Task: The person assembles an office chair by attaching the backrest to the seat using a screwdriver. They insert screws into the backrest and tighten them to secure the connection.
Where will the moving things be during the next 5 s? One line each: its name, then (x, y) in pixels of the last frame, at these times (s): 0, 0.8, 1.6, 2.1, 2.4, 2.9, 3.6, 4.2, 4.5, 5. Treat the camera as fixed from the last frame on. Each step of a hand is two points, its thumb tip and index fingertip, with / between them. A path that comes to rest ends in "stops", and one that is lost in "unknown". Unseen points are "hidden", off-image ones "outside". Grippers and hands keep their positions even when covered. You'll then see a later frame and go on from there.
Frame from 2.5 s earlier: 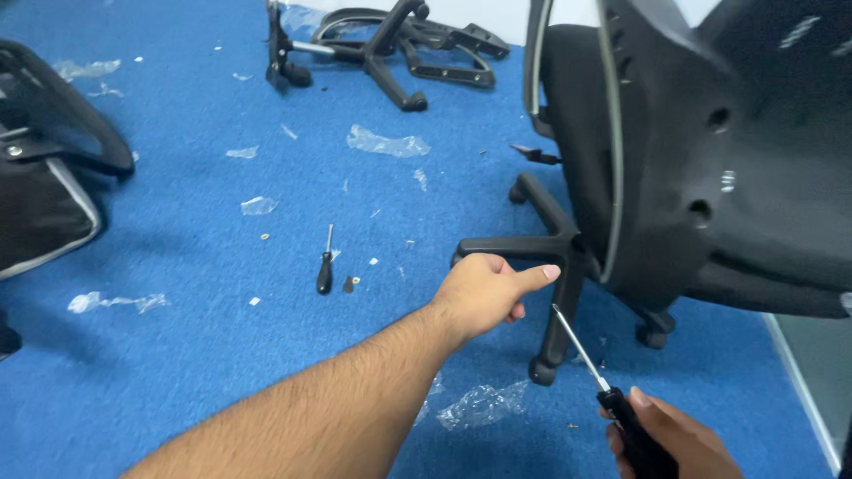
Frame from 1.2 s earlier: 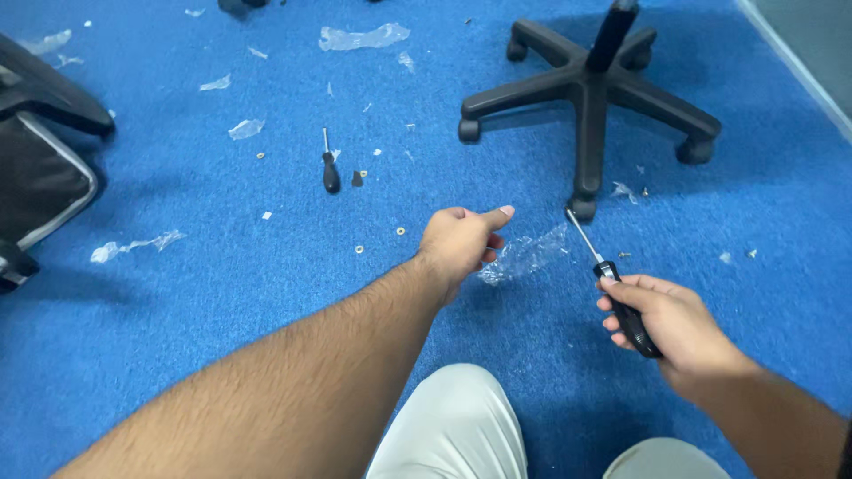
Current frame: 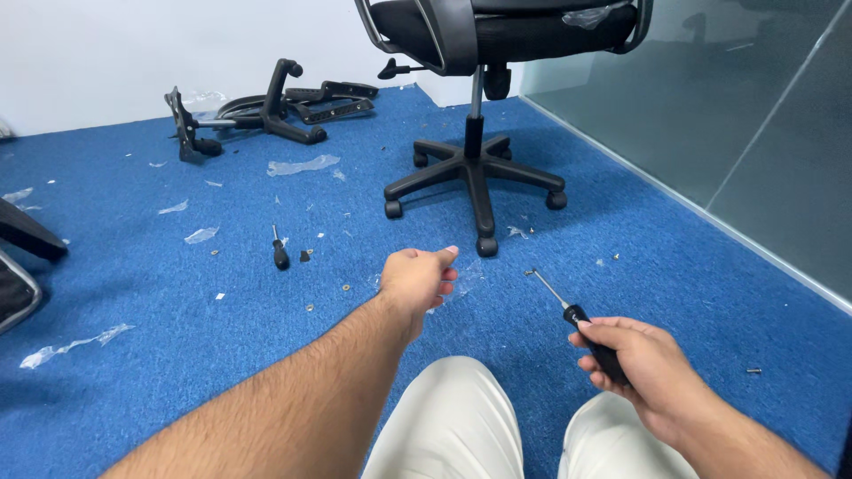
large black-handled screwdriver: (579, 321) (568, 366) (558, 386) (556, 388) (555, 385) (554, 376) (518, 257) (622, 186) (610, 202) (614, 216)
long brass-colored screw: hidden hidden hidden hidden hidden hidden (482, 211) (569, 169) (572, 189) (575, 218)
left hand: (455, 252)/(449, 266) (445, 298)/(442, 302) (381, 434)/(372, 455) (375, 426)/(366, 444) (374, 433)/(366, 448) (366, 416)/(359, 427) (478, 216)/(472, 220) (574, 171)/(573, 170) (577, 196)/(576, 190) (479, 134)/(460, 152)
right hand: (588, 329)/(576, 337) (576, 367)/(572, 371) (566, 385)/(564, 394) (562, 389)/(562, 395) (559, 387)/(559, 391) (563, 378)/(559, 382) (517, 266)/(516, 280) (590, 196)/(582, 196) (584, 203)/(579, 210) (594, 225)/(591, 225)

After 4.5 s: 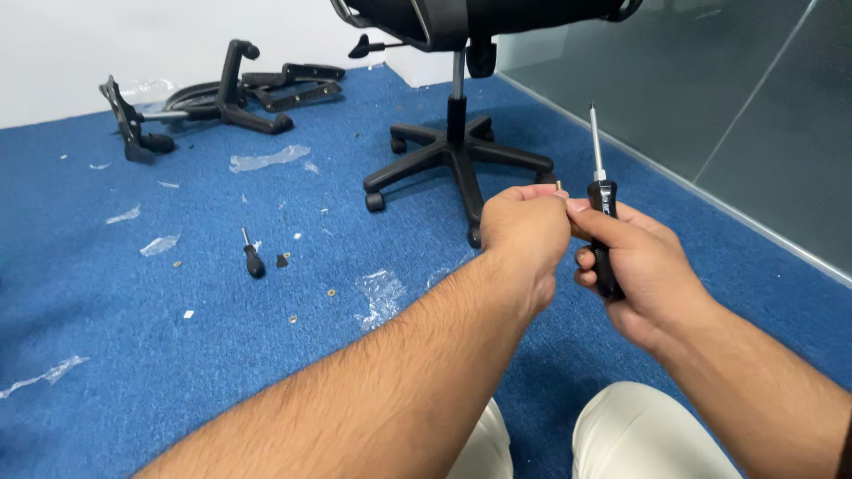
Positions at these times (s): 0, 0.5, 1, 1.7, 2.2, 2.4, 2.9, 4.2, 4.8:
large black-handled screwdriver: (603, 201) (605, 214) (644, 191) (731, 3) outside outside outside outside (675, 32)
long brass-colored screw: (559, 188) (563, 217) (599, 195) (659, 18) outside outside outside hidden outside
black office chair: (473, 27) (473, 27) (494, 117) outside outside (548, 2) (583, 6) (568, 12) outside
left hand: (565, 195)/(563, 187) (452, 129)/(433, 150) (447, 52)/(437, 70) outside outside outside outside outside outside
right hand: (575, 204)/(569, 211) (584, 224)/(581, 225) (618, 201)/(612, 204) (692, 18)/(678, 29) outside outside outside outside (679, 61)/(696, 19)

